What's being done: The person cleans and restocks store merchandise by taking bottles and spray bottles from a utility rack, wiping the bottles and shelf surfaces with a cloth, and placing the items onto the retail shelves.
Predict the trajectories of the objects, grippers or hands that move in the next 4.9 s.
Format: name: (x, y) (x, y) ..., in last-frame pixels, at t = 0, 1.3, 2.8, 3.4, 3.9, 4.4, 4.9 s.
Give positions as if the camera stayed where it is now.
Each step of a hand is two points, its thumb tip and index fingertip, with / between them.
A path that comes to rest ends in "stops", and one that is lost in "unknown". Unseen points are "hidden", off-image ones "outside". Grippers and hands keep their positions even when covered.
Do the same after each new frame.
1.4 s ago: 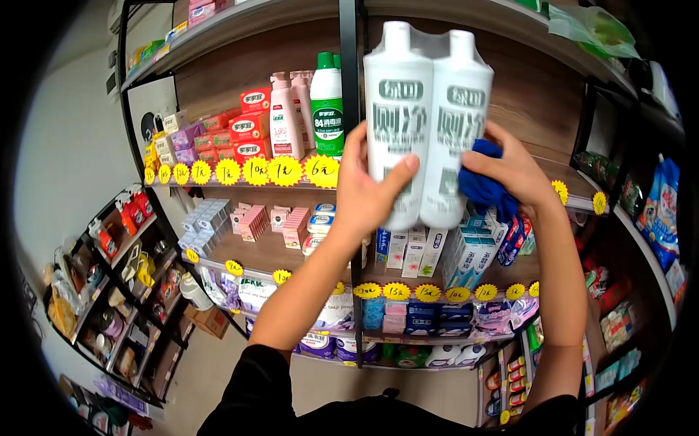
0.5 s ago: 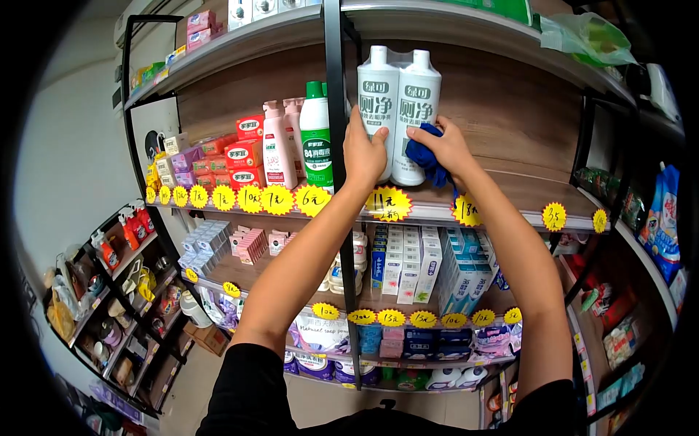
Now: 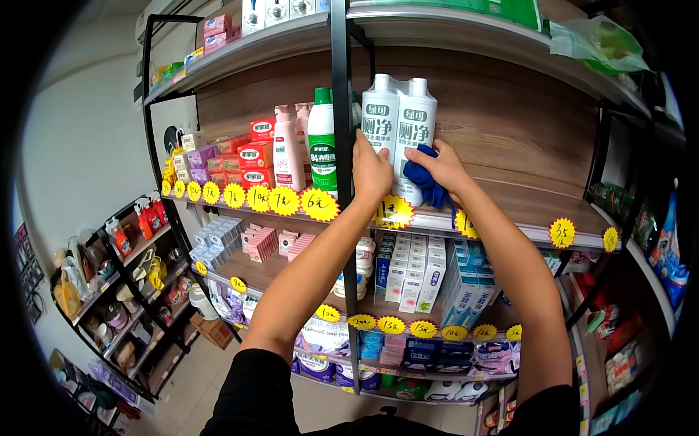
blue cloth: (425, 178) (426, 181) (183, 379) (154, 323) (138, 279) (129, 262) (136, 250)
left hand: (383, 150)/(358, 130) (386, 180)/(380, 152) (167, 376)/(171, 375) (145, 331)/(147, 329) (121, 270)/(123, 270) (123, 235)/(113, 236) (128, 236)/(118, 233)
right hand: (408, 153)/(416, 148) (407, 153)/(419, 153) (187, 364)/(185, 369) (156, 308)/(151, 315) (141, 268)/(136, 273) (132, 253)/(130, 257) (139, 242)/(136, 247)

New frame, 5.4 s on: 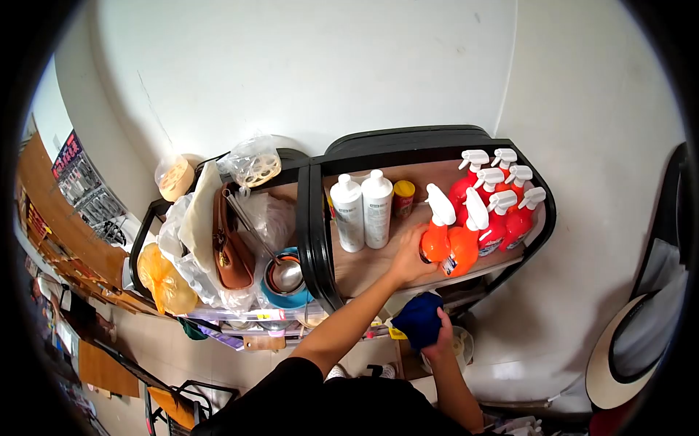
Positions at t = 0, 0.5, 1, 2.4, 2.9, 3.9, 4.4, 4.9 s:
white toilet cleaner twin pack: (363, 211) (363, 211) (367, 213) (413, 271) (354, 325) outside outside outside
blue cloth: (418, 319) (410, 315) (411, 314) (330, 319) (257, 366) hidden outside hidden
left hand: (438, 265)/(428, 226) (369, 231)/(336, 225) (376, 231)/(338, 220) (367, 318)/(358, 294) (316, 351)/(313, 332) outside outside outside
right hand: (439, 308)/(423, 301) (430, 302)/(414, 296) (428, 301)/(412, 297) (310, 328)/(307, 308) (256, 380)/(254, 369) unknown

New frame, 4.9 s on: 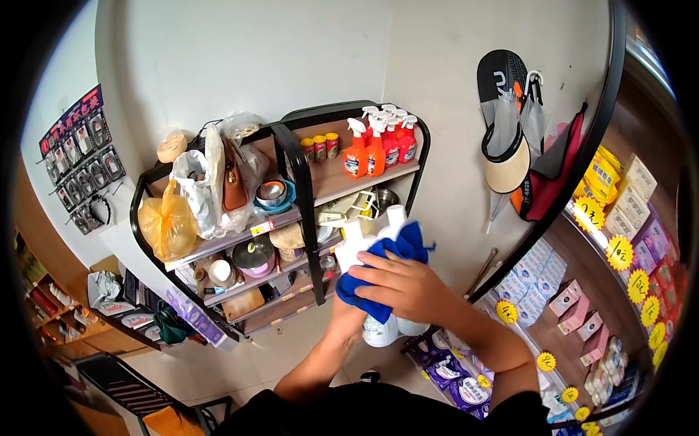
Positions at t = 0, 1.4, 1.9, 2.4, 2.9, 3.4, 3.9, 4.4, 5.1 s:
white toilet cleaner twin pack: (380, 272) outside hidden hidden hidden hidden hidden hidden hidden
blue cloth: (382, 272) outside hidden hidden hidden hidden hidden hidden hidden
left hand: (385, 290)/(373, 265) outside/(541, 415) unknown
right hand: (380, 302)/(363, 291) outside/(516, 431) unknown

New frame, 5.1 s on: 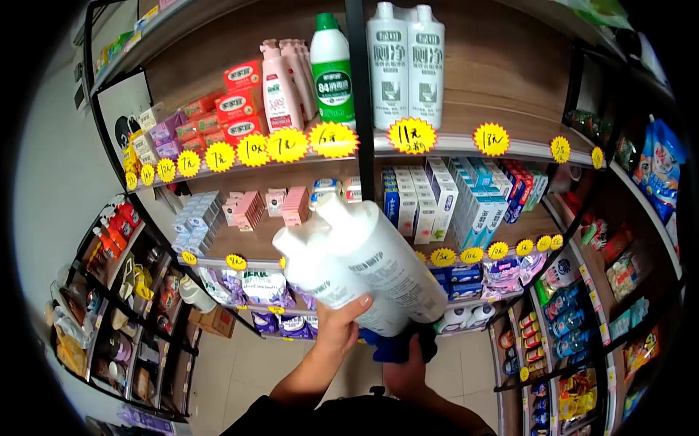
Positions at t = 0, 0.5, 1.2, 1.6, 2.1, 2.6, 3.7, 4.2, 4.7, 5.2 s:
white toilet cleaner twin pack: (358, 267) (324, 301) (434, 322) (499, 267) (531, 79) (498, 33) (456, 56) (455, 55) (446, 56) (443, 58)
blue cloth: (399, 342) (361, 381) (456, 385) (524, 334) (553, 178) (527, 93) (483, 95) (485, 111) (471, 105) (464, 106)
left hand: (368, 300)/(351, 260) (291, 326)/(316, 285) (421, 332)/(416, 291) (534, 347)/(504, 300) (571, 152)/(530, 97) (514, 80)/(480, 41) (476, 94)/(448, 68) (477, 110)/(458, 80) (480, 113)/(463, 86) (485, 114)/(468, 91)
right hand: (395, 340)/(393, 325) (395, 343)/(368, 333) (437, 375)/(423, 348) (521, 333)/(509, 293) (554, 137)/(531, 122) (506, 44)/(497, 73) (469, 68)/(464, 85) (462, 93)/(453, 90) (447, 86)/(444, 86) (438, 88)/(439, 88)

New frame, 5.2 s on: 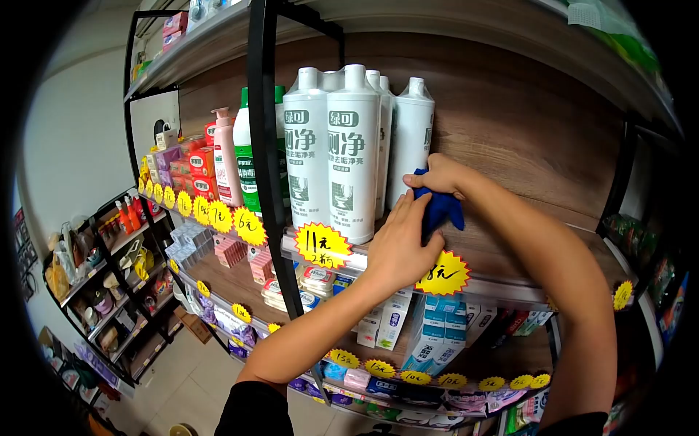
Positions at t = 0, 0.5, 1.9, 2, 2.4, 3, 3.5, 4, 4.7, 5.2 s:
white toilet cleaner twin pack: (412, 140) (413, 139) (389, 149) (389, 149) (414, 147) (436, 155) (441, 151) (440, 74) (335, 31) (345, 47)
blue cloth: (439, 208) (436, 205) (336, 414) (324, 409) (319, 387) (328, 370) (316, 360) (269, 310) (268, 97) (269, 126)
left hand: (437, 233)/(423, 193) (433, 234)/(426, 207) (334, 415)/(342, 400) (326, 410)/(333, 395) (318, 390)/(317, 376) (330, 370)/(328, 357) (315, 360)/(314, 348) (265, 271)/(269, 279) (272, 41)/(274, 6) (276, 68)/(292, 29)
right hand: (401, 181)/(414, 178) (400, 179)/(413, 175) (348, 406)/(370, 376) (411, 338)/(426, 314) (406, 96)/(440, 92) (438, 101)/(476, 108) (428, 158)/(452, 140) (458, 129)/(468, 64) (367, 57)/(359, 12) (371, 67)/(364, 32)

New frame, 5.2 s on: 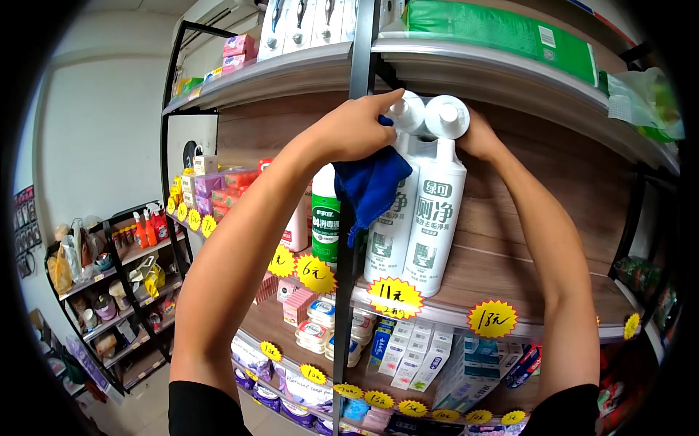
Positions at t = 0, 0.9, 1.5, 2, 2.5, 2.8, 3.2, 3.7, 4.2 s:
blue cloth: (370, 185) (366, 191) (364, 194) (315, 342) outside outside outside (129, 416) (119, 342)
left hand: (389, 132)/(398, 93) (388, 140)/(394, 109) (385, 142)/(394, 110) (316, 307)/(318, 294) outside outside outside (122, 413)/(127, 414) (106, 331)/(113, 332)
right hand: (443, 135)/(440, 100) (458, 149)/(446, 99) (455, 143)/(452, 101) (474, 279)/(486, 242) outside outside outside (127, 402)/(131, 404) (125, 341)/(121, 344)

